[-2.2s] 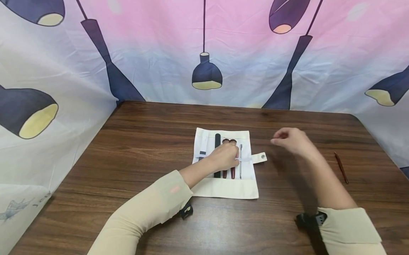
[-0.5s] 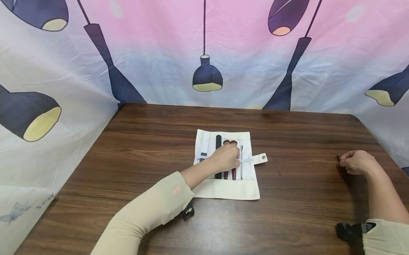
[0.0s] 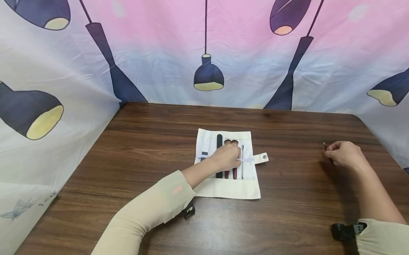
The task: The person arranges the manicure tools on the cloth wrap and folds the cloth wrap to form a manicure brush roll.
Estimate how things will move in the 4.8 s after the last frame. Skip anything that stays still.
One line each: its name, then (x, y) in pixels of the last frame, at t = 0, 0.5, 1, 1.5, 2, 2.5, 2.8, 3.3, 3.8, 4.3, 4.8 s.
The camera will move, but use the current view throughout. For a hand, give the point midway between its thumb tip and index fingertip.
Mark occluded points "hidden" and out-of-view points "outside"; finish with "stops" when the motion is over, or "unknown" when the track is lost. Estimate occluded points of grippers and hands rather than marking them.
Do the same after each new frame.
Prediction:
thin red manicure tool: (328, 152) (300, 140) (280, 129) (257, 137) (252, 143) (250, 152) (250, 158) (251, 160) stops
left hand: (232, 162) (232, 162) (233, 162) (235, 163) (238, 163) (239, 163) (239, 163) (238, 163) (236, 161) (208, 129) (196, 129)
right hand: (322, 152) (297, 138) (277, 128) (254, 132) (248, 138) (245, 146) (245, 152) (245, 156) (247, 153) (263, 175) (252, 197)

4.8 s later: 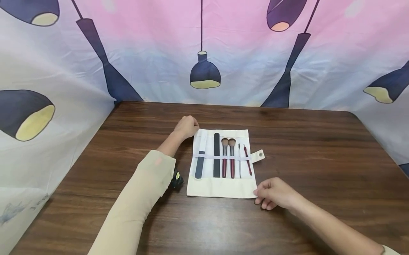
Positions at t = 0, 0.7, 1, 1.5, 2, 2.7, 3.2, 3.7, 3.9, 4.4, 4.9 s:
white cloth tool wrap: (223, 164) (229, 163) (230, 162) (230, 163) (230, 163) (230, 163) (230, 159) (229, 157) stops
thin red manicure tool: (248, 160) (237, 139) (229, 140) stops
left hand: (193, 128) (177, 168) (177, 187) (179, 189) (190, 184) (191, 187) (191, 179) (191, 165) (191, 163) (189, 161) (190, 159)
right hand: (250, 196) (265, 147) (257, 138) (256, 139) (258, 186) (264, 190) (262, 176) (259, 163) (258, 162) (255, 160) (245, 173)

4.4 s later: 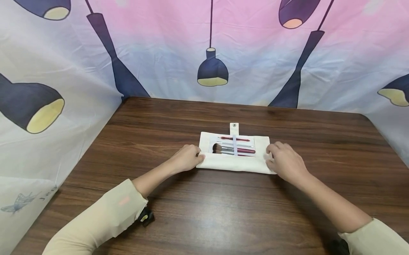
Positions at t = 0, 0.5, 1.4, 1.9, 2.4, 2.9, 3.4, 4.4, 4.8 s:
white cloth tool wrap: (236, 154) (235, 154) (235, 154) (235, 154) (236, 160) (239, 174) (238, 174) stops
thin red manicure tool: (235, 139) (235, 139) (235, 139) (235, 139) (236, 146) (236, 162) hidden hidden hidden
left hand: (195, 158) (196, 157) (205, 166) (205, 164) (206, 167) (206, 171) (205, 164) (205, 158) (216, 165)
right hand: (262, 159) (251, 172) (254, 169) (254, 167) (257, 171) (261, 177) (258, 168) (256, 165) (256, 164)

